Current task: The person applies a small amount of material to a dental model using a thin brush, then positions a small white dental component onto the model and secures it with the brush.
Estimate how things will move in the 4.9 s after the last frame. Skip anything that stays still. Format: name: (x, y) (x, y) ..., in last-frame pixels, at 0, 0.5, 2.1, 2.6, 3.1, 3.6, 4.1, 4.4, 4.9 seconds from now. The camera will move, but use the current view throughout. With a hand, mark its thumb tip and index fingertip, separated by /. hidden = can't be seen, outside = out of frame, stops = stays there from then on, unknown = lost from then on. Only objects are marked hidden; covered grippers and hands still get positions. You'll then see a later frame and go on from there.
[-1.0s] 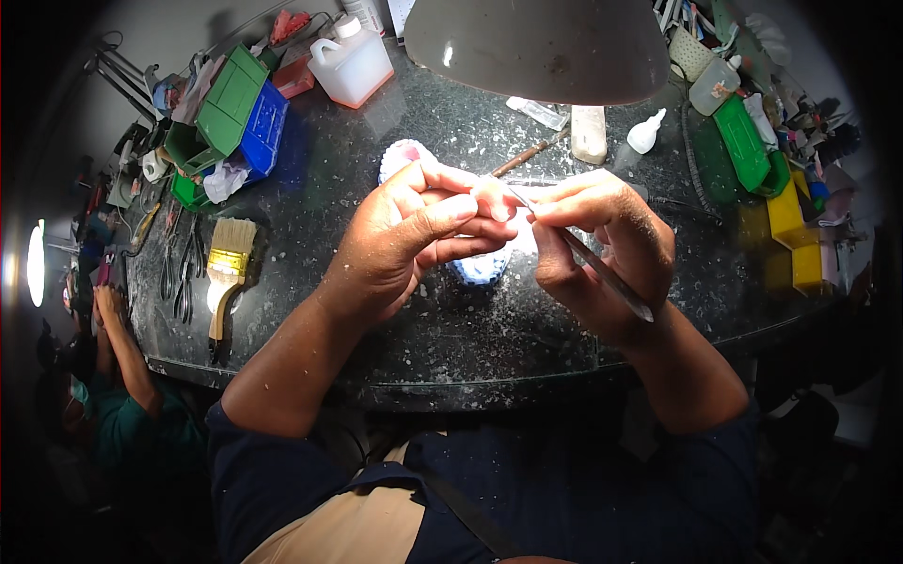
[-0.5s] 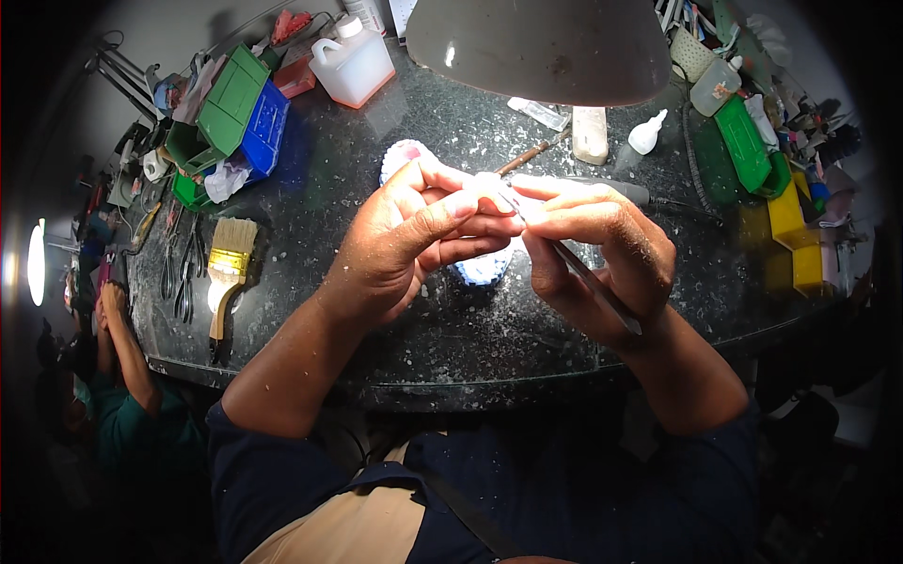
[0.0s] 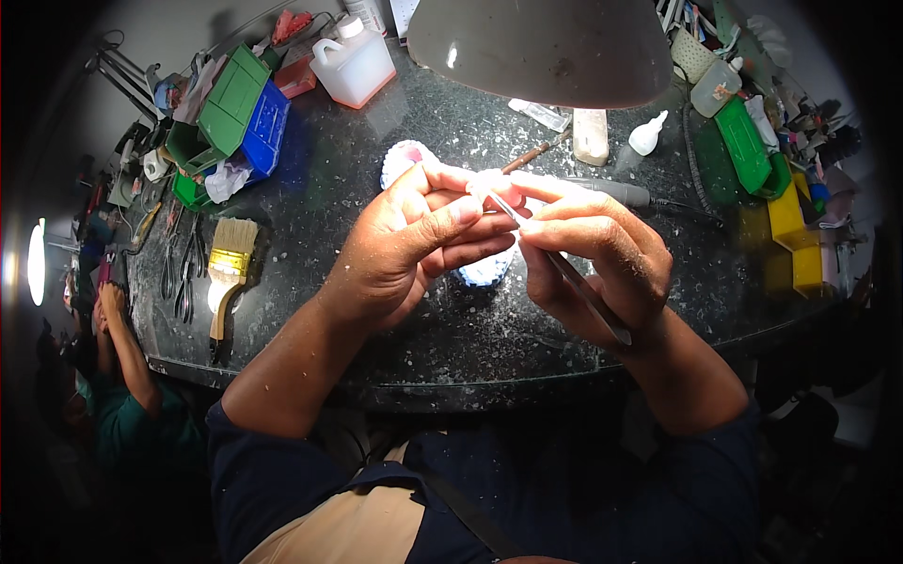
metal scalpel: (562, 266) (556, 265) (577, 257) (580, 252) (584, 252) (576, 261) (582, 257) (574, 263) (568, 265)
left hand: (465, 191)/(478, 181) (461, 193)/(474, 179) (495, 231)/(473, 167) (492, 235)/(466, 169) (488, 225)/(472, 189) stops
right hand: (528, 231)/(534, 222) (524, 232)/(533, 231) (539, 236)/(556, 225) (540, 232)/(559, 210) (532, 232)/(549, 207) (523, 235)/(542, 221) (526, 238)/(543, 223) (524, 237)/(540, 223) (521, 234)/(533, 223)

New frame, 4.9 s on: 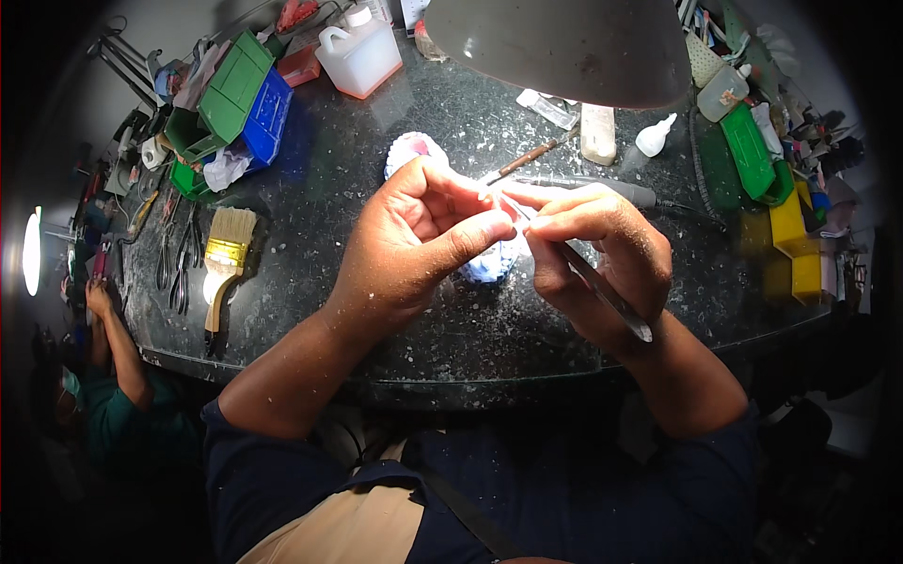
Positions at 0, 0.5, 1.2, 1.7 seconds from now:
metal scalpel: (577, 264) (574, 263) (640, 218) (568, 234)
small pink and white denture piece: (492, 196) (491, 195) (484, 193) (495, 217)
left hand: (494, 222)/(481, 193) (496, 222)/(482, 194) (493, 227)/(475, 175) (503, 240)/(482, 192)
right hand: (530, 231)/(544, 220) (524, 227)/(540, 220) (581, 185)/(585, 164) (516, 227)/(519, 210)

